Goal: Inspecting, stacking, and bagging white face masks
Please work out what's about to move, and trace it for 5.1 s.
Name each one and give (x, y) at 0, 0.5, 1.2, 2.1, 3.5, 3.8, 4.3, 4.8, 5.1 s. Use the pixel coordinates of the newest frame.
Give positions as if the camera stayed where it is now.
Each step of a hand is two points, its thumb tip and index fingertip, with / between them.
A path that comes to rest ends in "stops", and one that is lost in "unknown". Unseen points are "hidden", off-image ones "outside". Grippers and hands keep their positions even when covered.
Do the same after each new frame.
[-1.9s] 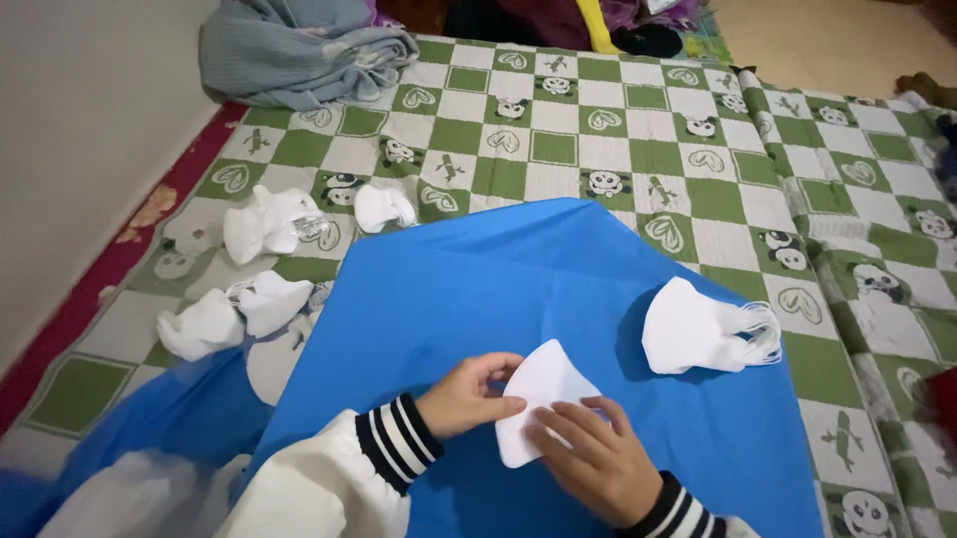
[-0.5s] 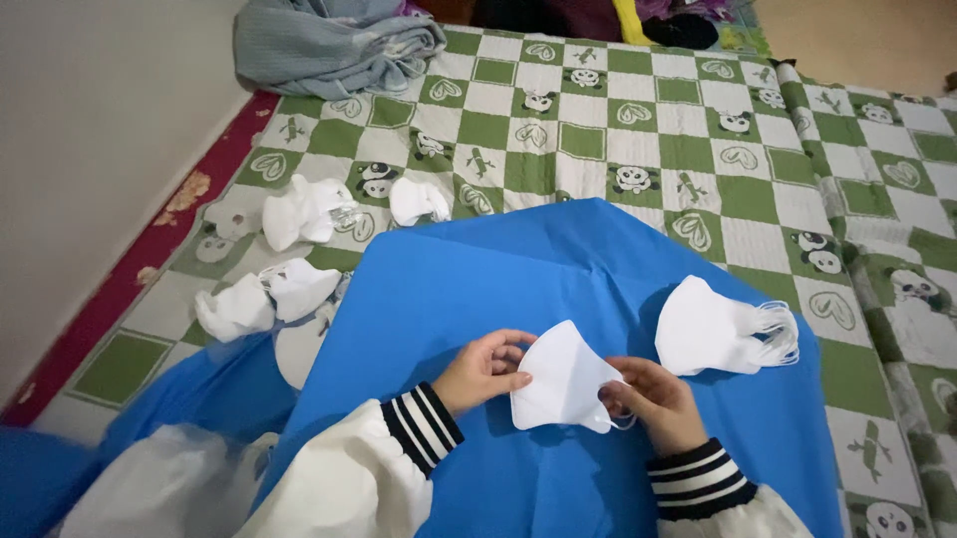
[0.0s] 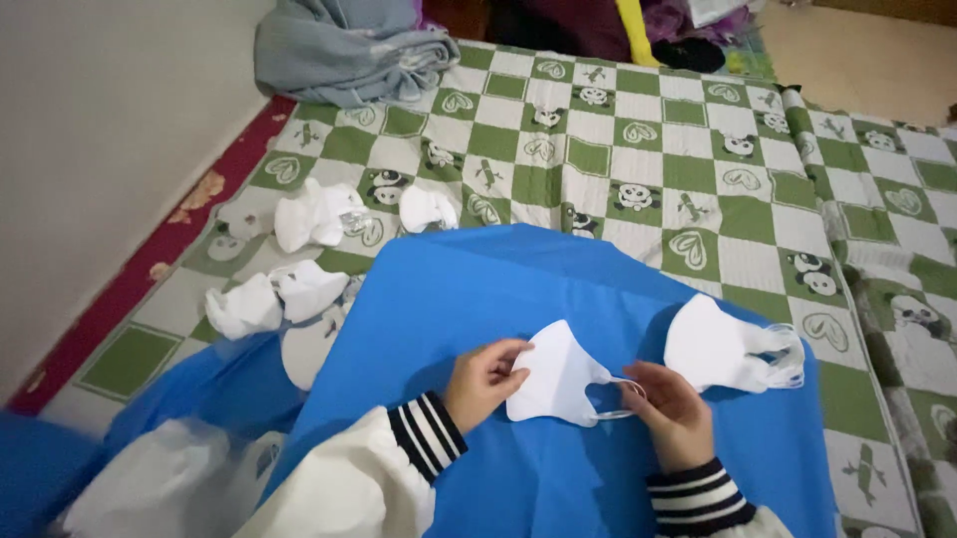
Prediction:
white folded face mask: (555, 375) (539, 358) (538, 354) (542, 352) (553, 345) stops
white folded face mask: (712, 345) (712, 345) (712, 345) (712, 345) (709, 346) (703, 348) (645, 367) (527, 377) (535, 397)
left hand: (527, 372)/(532, 350) (509, 364)/(517, 356) (509, 366)/(517, 352) (539, 408)/(542, 367) (538, 413)/(542, 361) (541, 409)/(540, 362) (520, 377)/(533, 352) (521, 384)/(510, 328) (524, 405)/(528, 345)
right hand: (624, 394)/(633, 368) (619, 405)/(616, 382) (615, 410)/(609, 381) (617, 407)/(613, 389) (680, 402)/(688, 366) (662, 400)/(678, 372) (635, 415)/(637, 386) (551, 420)/(554, 395) (575, 389)/(574, 333)

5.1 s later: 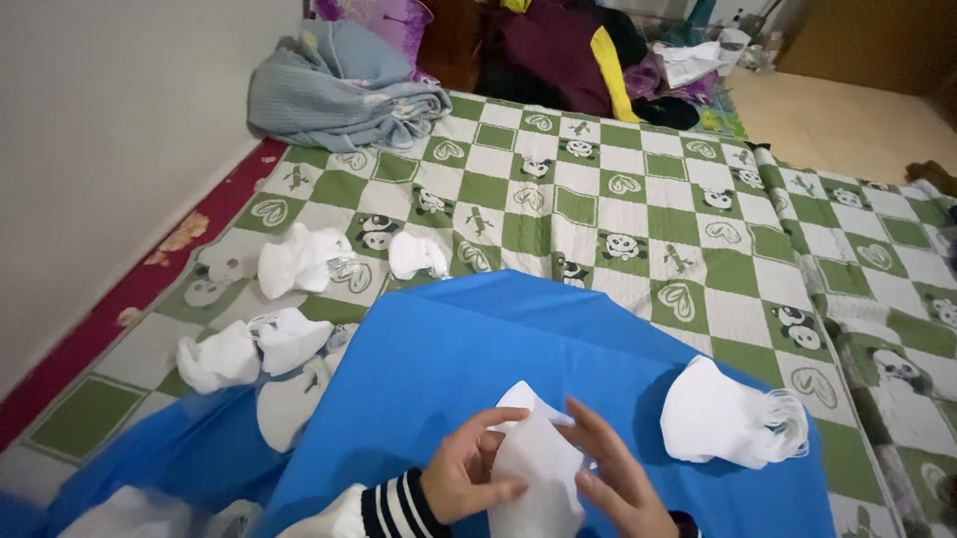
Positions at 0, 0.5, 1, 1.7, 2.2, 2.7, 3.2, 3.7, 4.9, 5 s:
white folded face mask: (535, 478) (516, 439) (523, 438) (529, 437) (529, 436) (531, 436) (532, 436) (535, 435) (544, 432) (544, 432)
left hand: (523, 484)/(525, 415) (502, 436)/(500, 379) (506, 441)/(499, 392) (506, 440)/(506, 407) (504, 436)/(503, 409) stops
right hand: (577, 467)/(573, 402) (603, 441)/(619, 389) (604, 433)/(605, 415) (613, 430)/(608, 417) (611, 430)/(606, 418) (606, 433)/(597, 424) (602, 429)/(596, 418) (598, 431)/(600, 408) (730, 410)/(749, 384) (734, 410)/(751, 384)

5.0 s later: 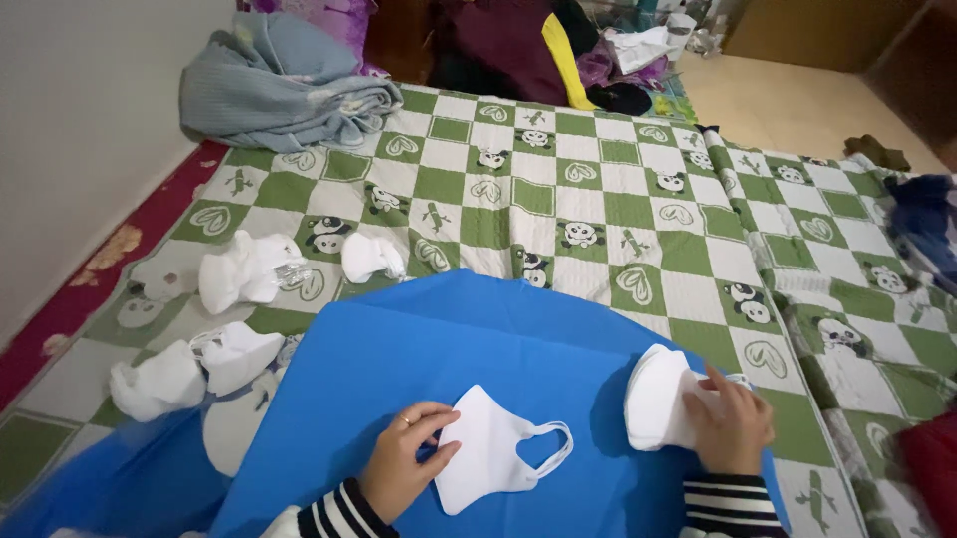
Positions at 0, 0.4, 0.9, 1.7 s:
white folded face mask: (674, 398) (671, 401) (677, 405) (511, 504)
left hand: (456, 442)/(461, 413) (457, 443)/(462, 415) (454, 437)/(461, 414) (467, 506)/(481, 457)
right hand: (691, 394)/(706, 367) (706, 392)/(705, 383) (723, 386)/(725, 381) (532, 457)/(524, 447)

